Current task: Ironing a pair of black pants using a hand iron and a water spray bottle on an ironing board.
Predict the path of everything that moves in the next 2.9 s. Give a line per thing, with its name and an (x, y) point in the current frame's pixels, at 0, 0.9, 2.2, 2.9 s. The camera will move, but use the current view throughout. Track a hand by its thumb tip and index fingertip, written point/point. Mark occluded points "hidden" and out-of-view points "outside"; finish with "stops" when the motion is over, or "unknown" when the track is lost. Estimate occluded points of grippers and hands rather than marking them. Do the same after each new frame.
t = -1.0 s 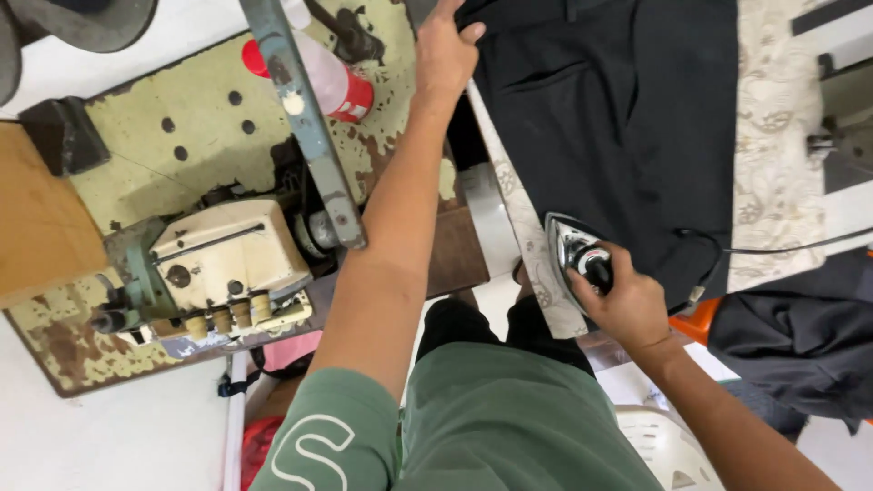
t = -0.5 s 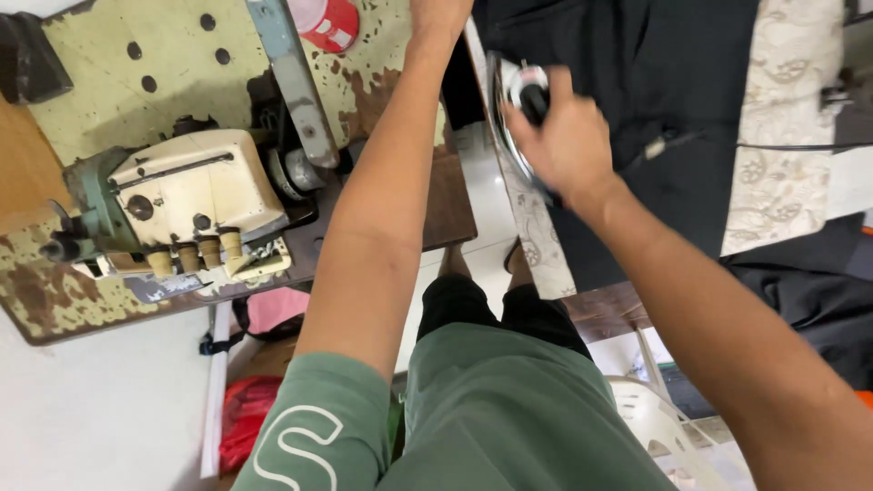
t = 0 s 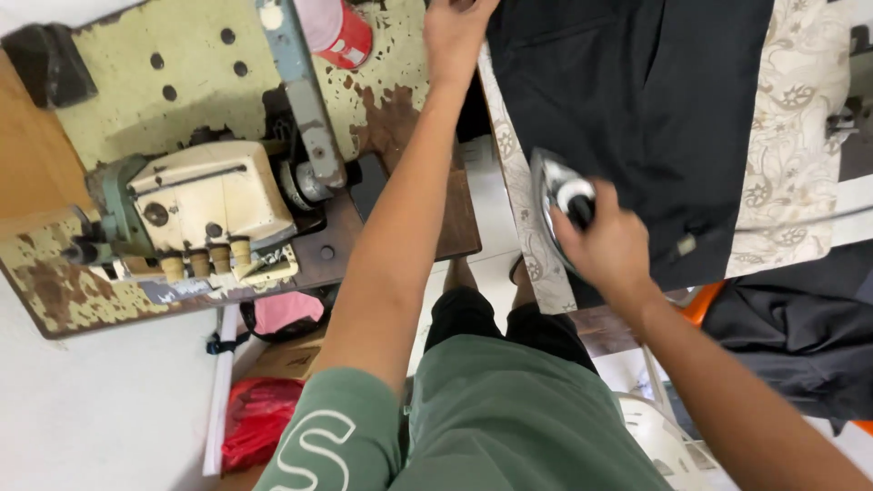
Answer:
hand iron with black handle: (570, 207) (523, 136) (640, 244) (589, 171)
left hand: (496, 32)/(482, 30) (492, 23)/(482, 19) (624, 72)/(653, 33) (541, 50)/(563, 25)
right hand: (554, 211)/(592, 189) (502, 133)/(542, 113) (627, 259)/(663, 239) (571, 176)/(610, 160)

